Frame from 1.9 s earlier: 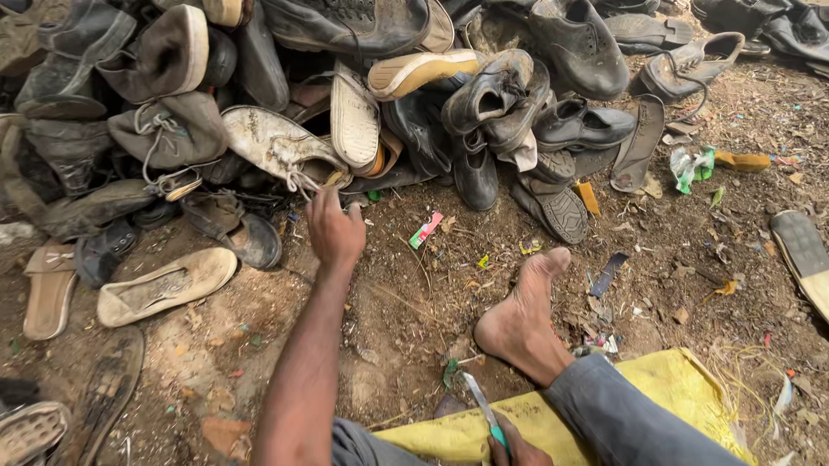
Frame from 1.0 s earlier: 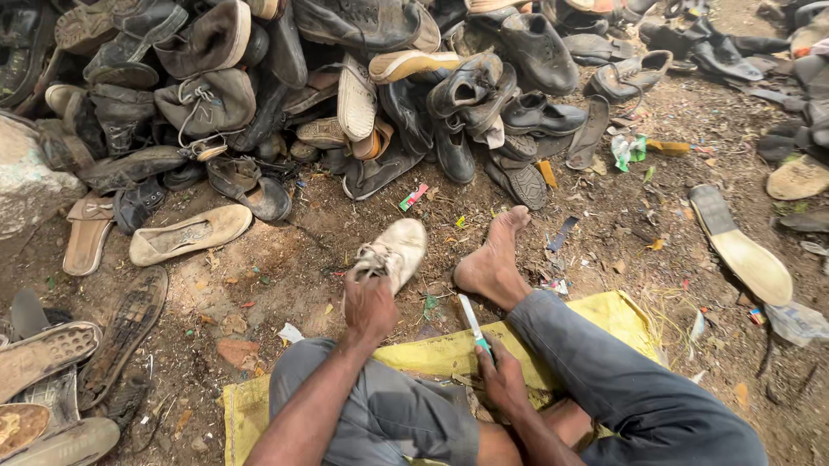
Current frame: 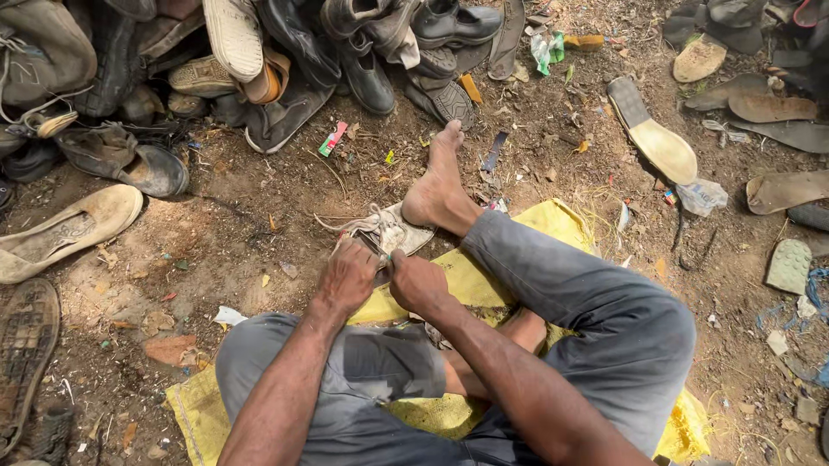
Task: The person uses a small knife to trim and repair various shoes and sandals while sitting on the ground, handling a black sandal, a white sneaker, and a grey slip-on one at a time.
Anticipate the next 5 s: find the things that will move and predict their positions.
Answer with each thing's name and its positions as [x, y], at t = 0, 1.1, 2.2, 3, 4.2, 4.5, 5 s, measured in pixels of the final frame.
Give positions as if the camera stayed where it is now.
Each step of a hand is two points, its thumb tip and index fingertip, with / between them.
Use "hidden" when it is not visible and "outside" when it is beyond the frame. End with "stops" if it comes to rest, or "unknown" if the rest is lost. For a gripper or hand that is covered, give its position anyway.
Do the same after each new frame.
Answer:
small knife with teal handle: hidden [399, 293] [369, 300] [449, 337] [473, 317] [457, 320] [475, 277]
white lace-up sneaker: [389, 236] [394, 239] [400, 243] [441, 247] [479, 248] [470, 246] [452, 260]
left hand: [366, 262]/[370, 263] [364, 257]/[373, 260] [382, 267]/[381, 261] [456, 306]/[447, 297] [482, 240]/[485, 240] [458, 235]/[462, 228] [462, 301]/[443, 312]
right hand: [391, 264]/[399, 265] [404, 308]/[411, 317] [359, 305]/[362, 328] [449, 321]/[440, 339] [465, 318]/[458, 339] [452, 330]/[448, 348] [472, 291]/[480, 292]

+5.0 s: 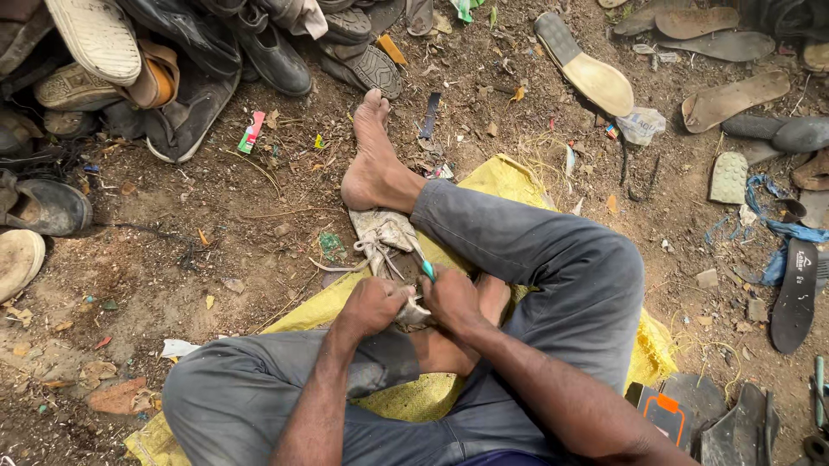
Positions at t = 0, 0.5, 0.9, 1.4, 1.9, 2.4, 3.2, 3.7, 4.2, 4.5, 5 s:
small knife with teal handle: [422, 261] [415, 262] [448, 241] [530, 178] [469, 256] [428, 256] [381, 265] [389, 273] [372, 264] [368, 260] [391, 309]
white lace-up sneaker: [391, 252] [389, 263] [398, 268] [390, 251] [360, 241] [344, 238] [333, 231] [344, 231] [332, 228] [341, 233] [359, 230]
left hand: [412, 290]/[395, 304] [411, 332]/[401, 327] [399, 320]/[396, 320] [402, 285]/[400, 287] [403, 232]/[399, 234] [382, 213]/[376, 233] [330, 208]/[338, 212] [325, 211]/[338, 217] [339, 207]/[349, 228] [378, 220]/[377, 223] [381, 259]/[358, 210]
right hand: [421, 277]/[430, 276] [415, 282]/[430, 287] [460, 278]/[461, 289] [532, 196]/[524, 212] [477, 263]/[468, 272] [437, 269]/[432, 275] [384, 282]/[391, 273] [394, 287]/[397, 292] [375, 277]/[382, 278] [366, 265]/[369, 266] [401, 321]/[399, 325]

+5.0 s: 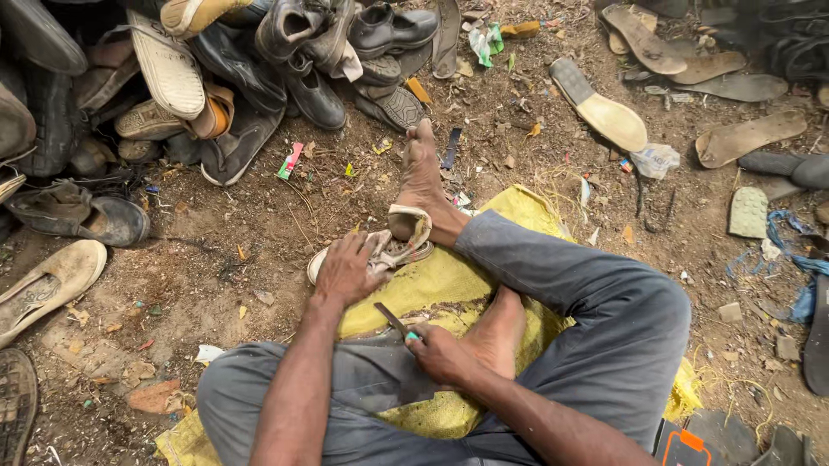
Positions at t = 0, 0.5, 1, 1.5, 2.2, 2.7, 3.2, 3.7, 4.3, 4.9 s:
small knife with teal handle: [400, 328] [438, 281] [399, 260] [416, 277] [430, 296] [409, 313] [403, 323] [382, 313] [404, 236] [409, 254]
white lace-up sneaker: [373, 252] [386, 226] [373, 245] [378, 249] [374, 252] [370, 253] [365, 256] [363, 253] [352, 244] [366, 253]
left hand: [393, 280]/[373, 233] [407, 231]/[371, 230] [381, 235]/[364, 263] [374, 239]/[355, 265] [372, 252]/[360, 277] [367, 247]/[357, 272] [344, 244]/[355, 261] [339, 243]/[357, 252] [324, 243]/[319, 251] [342, 255]/[328, 253]
right hand: [409, 339]/[408, 344] [447, 303]/[443, 308] [398, 258]/[401, 265] [419, 284]/[423, 288] [440, 312]/[438, 317] [416, 321]/[419, 333] [412, 337]/[411, 344] [379, 319]/[381, 329] [411, 251]/[410, 236] [400, 260]/[394, 252]

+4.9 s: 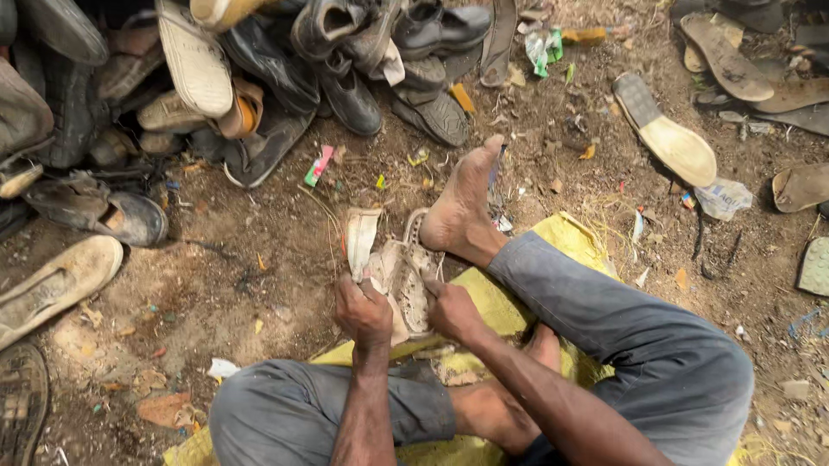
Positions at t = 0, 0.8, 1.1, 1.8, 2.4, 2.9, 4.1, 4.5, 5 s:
small knife with teal handle: [434, 274] [425, 315] [436, 317] [464, 323] [462, 291] [428, 313] [464, 280] [434, 294] [420, 302]
white lace-up sneaker: [389, 272] [347, 312] [357, 338] hidden hidden hidden hidden hidden hidden
white sneaker sole: hidden [415, 294] [415, 294] [415, 294] [407, 268] hidden hidden hidden hidden
grey slip-on shoe: [264, 148] [264, 148] [264, 148] [264, 148] [264, 148] [264, 148] [380, 241] stops
left hand: [363, 272]/[348, 269] [323, 335]/[312, 328] [347, 378]/[328, 361] [546, 232]/[566, 176] [381, 279]/[385, 295] [115, 349]/[98, 343] [381, 286]/[395, 281] [385, 283]/[385, 279] [382, 286]/[381, 285]
right hand: [424, 282]/[418, 270] [435, 328]/[417, 314] [406, 328]/[391, 318] [474, 337]/[466, 313] [473, 311]/[467, 289] [440, 329]/[434, 307] [477, 315]/[475, 288] [449, 312]/[452, 296] [429, 319]/[438, 315]

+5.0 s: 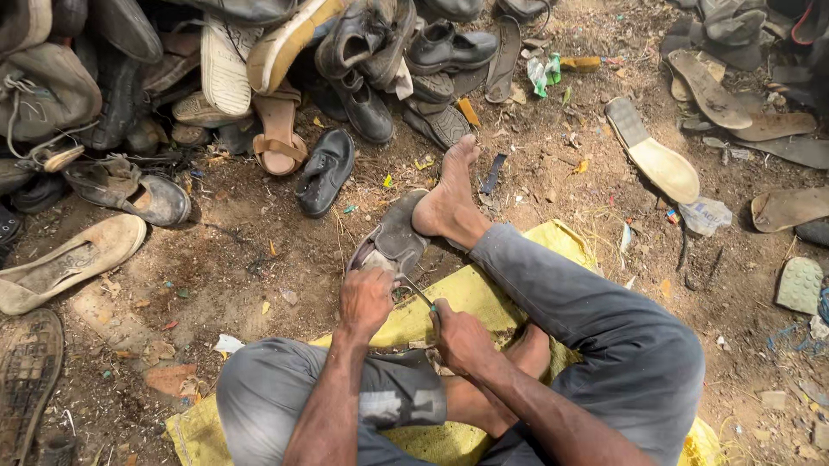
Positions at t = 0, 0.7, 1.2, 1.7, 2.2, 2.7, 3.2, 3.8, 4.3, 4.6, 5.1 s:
small knife with teal handle: [424, 299] [406, 278] [385, 360] [400, 310] [408, 337] [438, 321] [484, 286] [442, 281] [437, 276] [430, 277] [420, 313]
grey slip-on shoe: [394, 238] [395, 235] [406, 242] [407, 236] [401, 242] [411, 244] [355, 286] stops
left hand: [389, 281]/[389, 280] [396, 275]/[392, 268] [396, 271]/[392, 267] [397, 267]/[394, 265] [331, 231]/[343, 234] [374, 270]/[390, 270] [426, 271]/[423, 274] [425, 257]/[420, 255] [422, 256]/[419, 262] [420, 258]/[416, 267] [399, 245]/[396, 252]
right hand: [431, 315]/[440, 312] [408, 286]/[407, 296] [393, 370]/[396, 387] [405, 318]/[407, 331] [411, 356]/[410, 369] [445, 328]/[440, 340] [491, 306]/[480, 300] [449, 292]/[447, 308] [445, 285]/[446, 300] [435, 282]/[440, 297] [424, 320]/[424, 326]

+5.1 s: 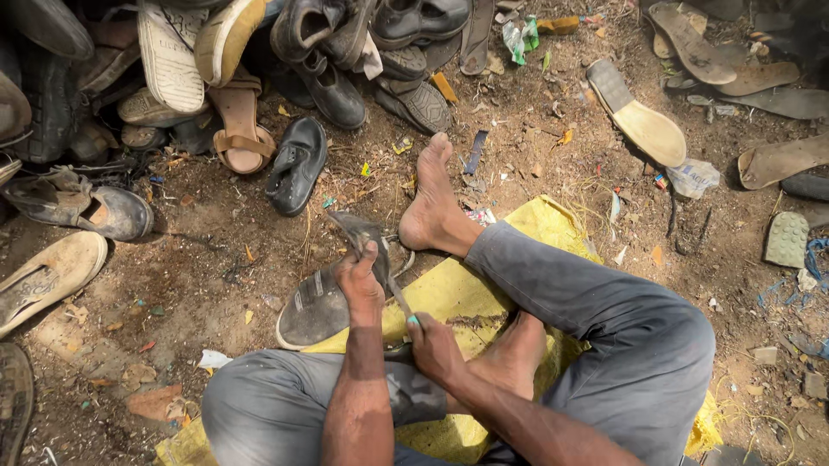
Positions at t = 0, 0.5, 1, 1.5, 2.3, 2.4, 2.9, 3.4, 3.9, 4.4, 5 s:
small knife with teal handle: [405, 309] [427, 311] [428, 288] [396, 260] [392, 293] [384, 288] [374, 332] [393, 351] [423, 311] [430, 341] [438, 342]
grey slip-on shoe: [330, 295] [338, 291] [353, 279] [336, 284] [341, 283] [340, 286] [363, 263] [371, 272] [394, 272] [396, 265] [402, 271]
left hand: [377, 241]/[374, 248] [363, 234]/[367, 237] [404, 286]/[396, 276] [395, 265]/[383, 274] [381, 252]/[374, 258] [381, 254]/[373, 263] [361, 238]/[362, 242] [395, 318]/[364, 318] [416, 284]/[402, 304] [405, 271]/[405, 301] [401, 269]/[407, 287]
right hand: [411, 317]/[411, 322] [432, 323]/[433, 328] [434, 296]/[436, 314] [396, 257]/[400, 265] [392, 289]/[398, 296] [382, 299]/[389, 307] [377, 343]/[380, 346] [397, 360]/[402, 363] [425, 320]/[435, 325] [436, 354]/[443, 362] [436, 349]/[443, 359]

